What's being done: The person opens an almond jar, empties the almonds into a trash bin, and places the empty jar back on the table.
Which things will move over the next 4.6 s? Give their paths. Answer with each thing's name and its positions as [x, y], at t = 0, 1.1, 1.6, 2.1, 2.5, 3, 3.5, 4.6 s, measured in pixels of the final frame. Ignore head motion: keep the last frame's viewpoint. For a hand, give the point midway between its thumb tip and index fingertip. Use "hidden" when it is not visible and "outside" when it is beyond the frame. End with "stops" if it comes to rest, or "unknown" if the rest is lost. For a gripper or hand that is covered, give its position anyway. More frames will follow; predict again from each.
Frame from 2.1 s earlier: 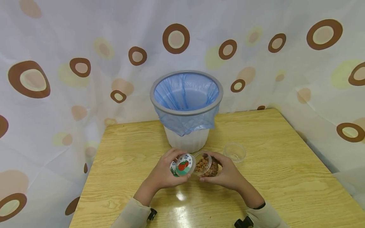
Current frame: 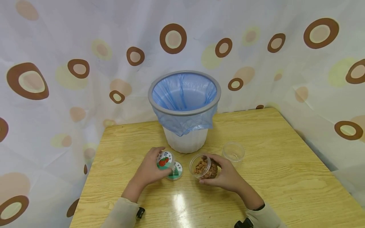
round jar lid with red fruit picture: [165, 161] [154, 161] [154, 163] stops
left hand: [173, 156] [162, 157] [162, 160] [164, 161] [164, 161] [162, 155] [161, 140] [165, 122]

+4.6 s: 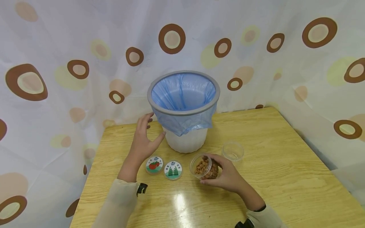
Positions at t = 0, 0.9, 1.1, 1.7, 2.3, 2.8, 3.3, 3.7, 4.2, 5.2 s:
clear plastic almond jar: [204, 167] [205, 168] [204, 168] [205, 167] [207, 166] [215, 161] [218, 156] [223, 148] [229, 139] [238, 111]
left hand: [165, 122] [169, 110] [171, 110] [178, 102] [183, 99] [183, 100] stops
right hand: [204, 165] [205, 165] [205, 166] [205, 166] [207, 164] [214, 159] [218, 154] [222, 147] [228, 137] [237, 111]

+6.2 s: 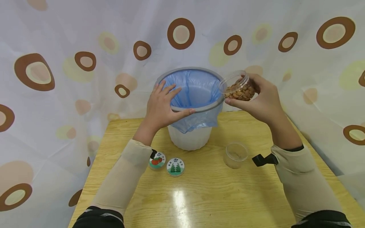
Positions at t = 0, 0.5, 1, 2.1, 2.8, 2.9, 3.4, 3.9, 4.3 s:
clear plastic almond jar: [238, 88] [232, 79] [227, 77] [223, 79] [223, 77] [223, 78] [222, 77] [221, 78] [220, 78]
right hand: [235, 90] [229, 82] [226, 80] [224, 79] stops

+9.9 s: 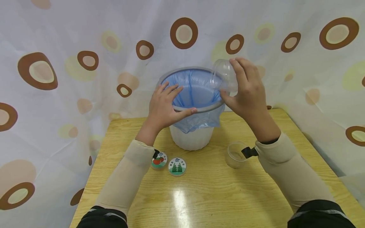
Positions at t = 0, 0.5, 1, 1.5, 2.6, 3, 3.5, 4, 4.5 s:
clear plastic almond jar: [224, 77] [235, 89] [237, 106] [236, 115] [224, 131] [216, 145] [211, 157] [210, 161] [209, 163]
right hand: [229, 76] [236, 88] [236, 103] [236, 112] [222, 130] [216, 143] [213, 155] [212, 159] [211, 160]

